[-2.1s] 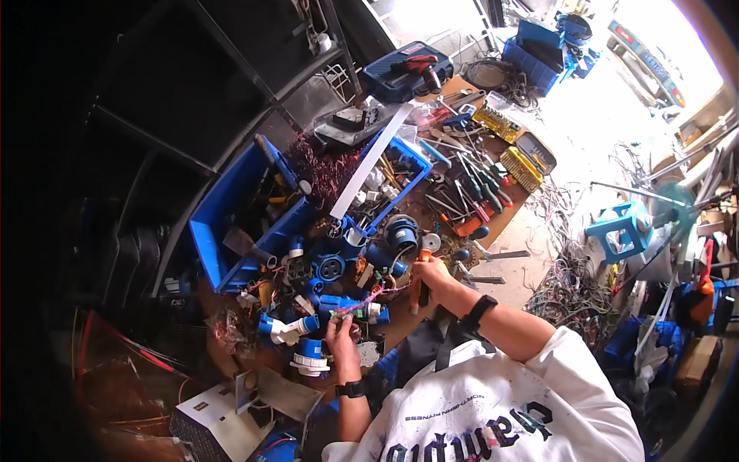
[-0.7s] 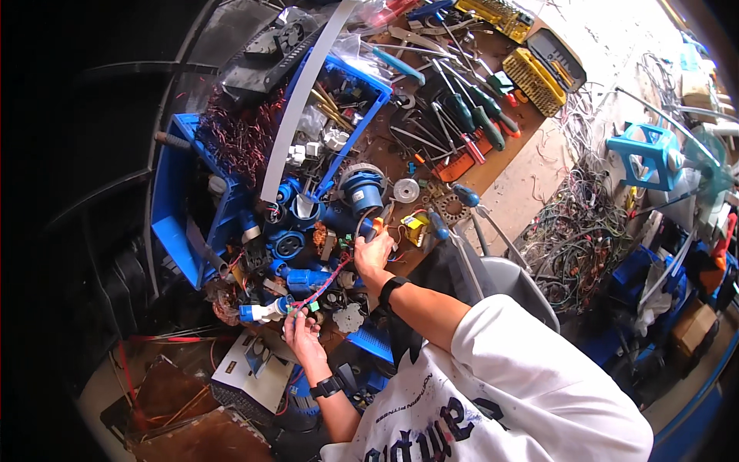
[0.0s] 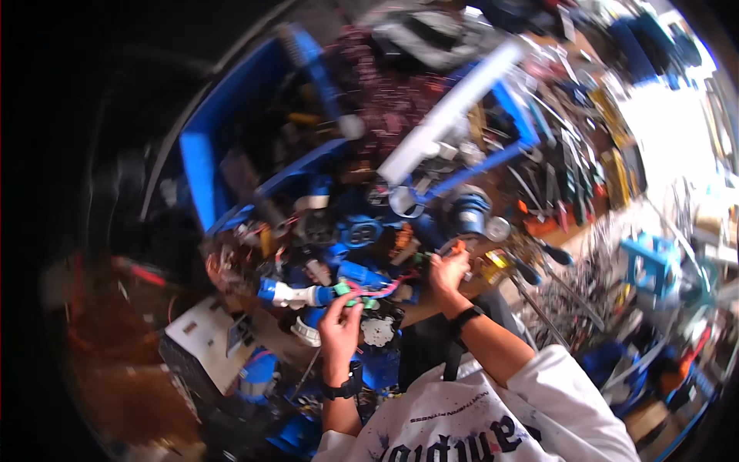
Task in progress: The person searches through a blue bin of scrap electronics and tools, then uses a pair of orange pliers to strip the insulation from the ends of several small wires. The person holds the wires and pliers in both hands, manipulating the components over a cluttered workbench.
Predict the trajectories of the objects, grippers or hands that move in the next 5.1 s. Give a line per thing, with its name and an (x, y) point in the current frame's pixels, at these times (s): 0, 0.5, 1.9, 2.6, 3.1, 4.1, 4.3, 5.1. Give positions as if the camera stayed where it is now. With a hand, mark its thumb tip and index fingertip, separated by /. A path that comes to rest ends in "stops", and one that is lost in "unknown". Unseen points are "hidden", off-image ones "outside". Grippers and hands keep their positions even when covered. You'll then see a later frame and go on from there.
pink wire bundle with green connectors: (379, 292) (364, 287) (359, 268) (350, 266) (353, 267) (365, 275) (369, 274) (361, 280)
orange-handled pliers: (450, 252) (472, 256) (464, 265) (447, 266) (403, 260) stops
left hand: (360, 307)/(355, 297) (365, 301)/(357, 286) (358, 279)/(351, 265) (353, 279)/(347, 266) (350, 285)/(348, 275) (364, 295)/(363, 282) (369, 295)/(366, 283) (362, 294)/(358, 281)
right hand: (437, 257)/(460, 251) (463, 259)/(485, 246) (460, 268)/(482, 252) (462, 275)/(485, 254) (317, 141)/(329, 99) (249, 112)/(241, 112) (249, 109)/(242, 113) (268, 103)/(259, 106)

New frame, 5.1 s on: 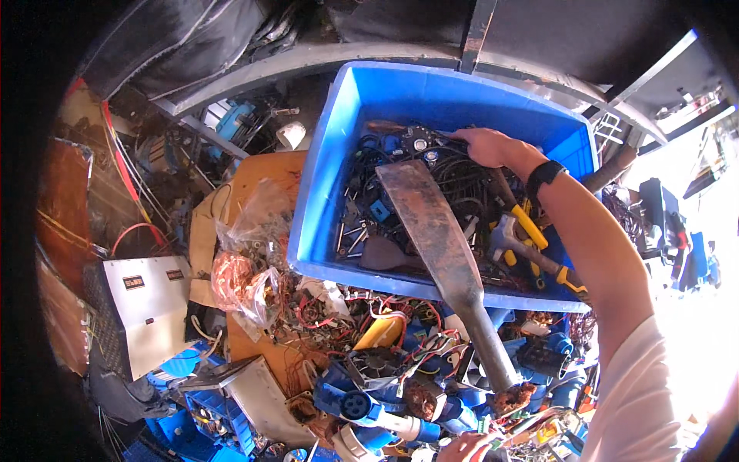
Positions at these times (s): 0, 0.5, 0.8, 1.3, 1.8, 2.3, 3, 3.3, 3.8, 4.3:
pink wire bundle with green connectors: (495, 435) (500, 428) (503, 429) (502, 429) (500, 426) (503, 426) (512, 422) (510, 426) (499, 429) (498, 436)
long screwdriver with amber handle: (433, 133) (433, 133) (433, 133) (429, 129) (442, 120) (467, 46) (550, 21) (539, 33) (438, 88) (465, 124)
left hand: (488, 448)/(497, 438) (491, 442)/(500, 433) (494, 442)/(504, 433) (491, 440)/(500, 429) (494, 442)/(501, 431) (496, 440)/(503, 430) (501, 439)/(507, 428) (499, 442)/(506, 430) (488, 442)/(498, 433) (485, 449)/(494, 441)
right hand: (469, 149)/(446, 137) (477, 157)/(458, 150) (453, 136)/(440, 127) (454, 134)/(449, 131) (460, 123)/(459, 121) (467, 53)/(469, 44) (582, 6)/outside (542, 20)/(535, 10) (457, 99)/(450, 91) (488, 335)/(516, 310)

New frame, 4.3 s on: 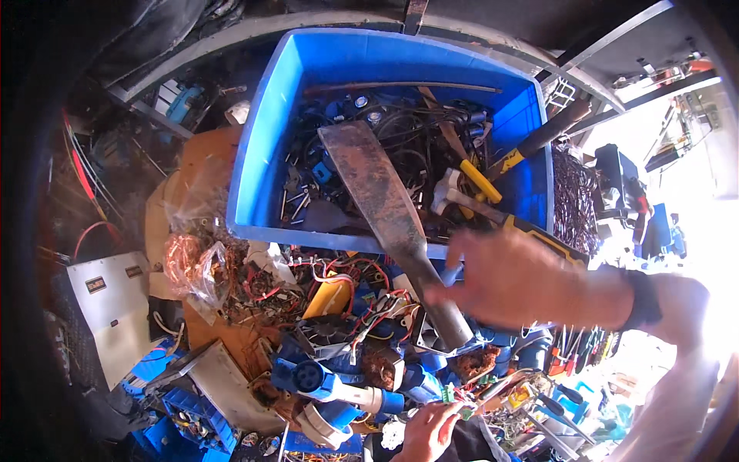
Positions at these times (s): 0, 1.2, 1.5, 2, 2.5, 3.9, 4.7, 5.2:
pink wire bundle with green connectors: (464, 402) (467, 392) (466, 390) (465, 385) (464, 370) (467, 381) (472, 383) (476, 382)
claw hammer with yellow-black handle: (503, 219) (503, 219) (489, 215) (484, 195) (483, 183) (488, 180) stops
long screwdriver with red handle: hidden (425, 239) (425, 239) (425, 239) (425, 239) (431, 239) (532, 215) (563, 210)
left hand: (453, 417)/(461, 408) (462, 410)/(466, 396) (464, 406)/(470, 392) (459, 402)/(465, 387) (465, 386)/(470, 371) (462, 401)/(467, 384) (467, 402)/(475, 388) (471, 400)/(476, 387)
right hand: (421, 293)/(451, 264) (535, 256)/(533, 220) (539, 252)/(531, 215) (543, 217)/(525, 189) (539, 185)/(529, 168) (465, 241)/(457, 223) (610, 246)/(606, 241) (631, 263)/(627, 251)

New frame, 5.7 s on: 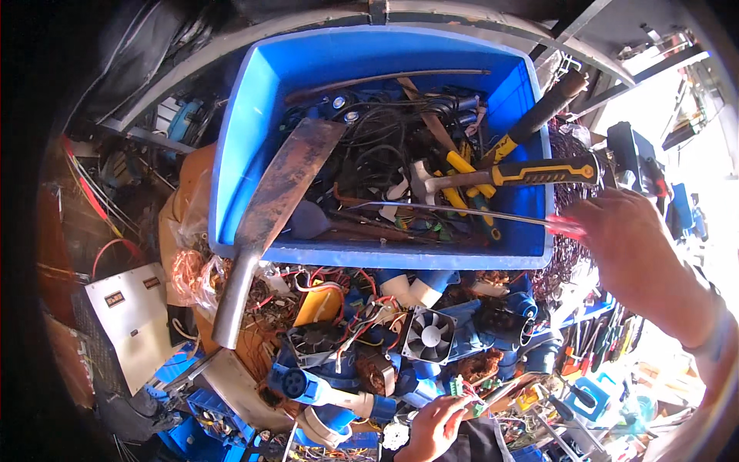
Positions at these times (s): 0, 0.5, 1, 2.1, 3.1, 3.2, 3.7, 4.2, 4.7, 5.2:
pink wire bundle with green connectors: (471, 395) (469, 395) (469, 394) (471, 403) (465, 413) (466, 416) (460, 424) (452, 440) (446, 443) (450, 435)
long screwdriver with red handle: (502, 215) (407, 235) (416, 239) (416, 239) hidden hidden hidden hidden hidden hidden
left hand: (464, 410)/(470, 398) (461, 411)/(467, 400) (458, 411)/(466, 400) (464, 416)/(466, 405) (459, 431)/(455, 421) (458, 434)/(452, 422) (441, 447)/(432, 434) (432, 461)/(428, 449) (422, 461)/(422, 452) (425, 456)/(425, 446)
right hand: (594, 238)/(576, 222) (486, 251)/(471, 231) (590, 272)/(585, 265) (607, 357)/(604, 353) (604, 379)/(603, 375) (605, 385)/(604, 381) (614, 400)/(613, 396) (604, 430)/(603, 424) outside outside

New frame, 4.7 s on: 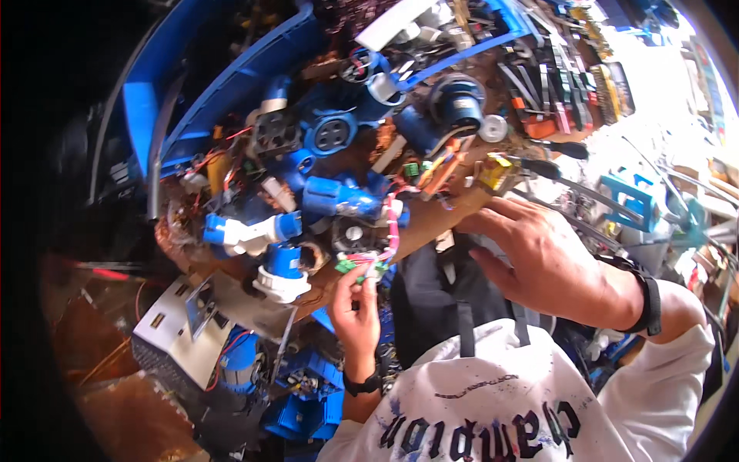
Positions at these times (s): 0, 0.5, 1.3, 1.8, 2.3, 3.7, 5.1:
pink wire bundle with green connectors: (386, 251) (388, 240) (389, 236) (385, 235) (386, 233) (383, 238) (358, 211)
left hand: (366, 283)/(361, 269) (362, 273)/(360, 261) (365, 259)/(363, 247) (360, 257)/(359, 248) (361, 256)/(360, 246) (361, 262)/(357, 251) (324, 227)/(326, 220)
right hand: (485, 258)/(477, 234) (479, 391)/(480, 366) (732, 277)/(727, 256) unknown

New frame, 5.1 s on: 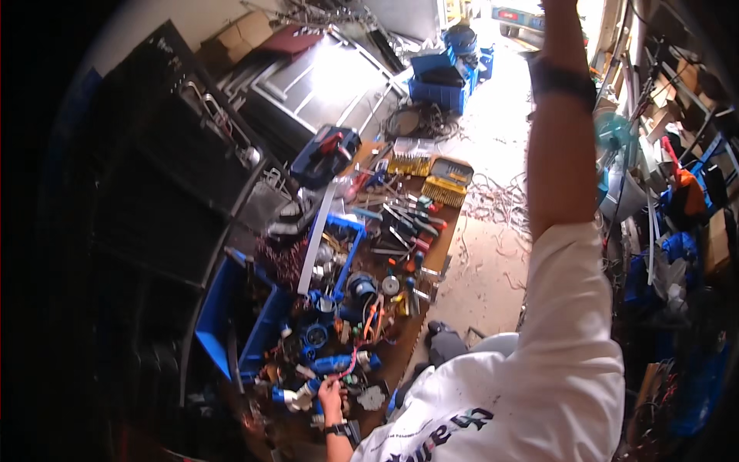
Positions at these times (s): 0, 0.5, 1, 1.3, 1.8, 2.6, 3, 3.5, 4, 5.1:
right hand: outside (264, 106)/(250, 99) (324, 249)/(321, 243) (305, 280)/(299, 274) (530, 166)/(525, 168) (426, 276)/(422, 276) (577, 183)/(578, 201) (399, 233)/(391, 231) (403, 345)/(398, 341) (378, 319)/(382, 317)

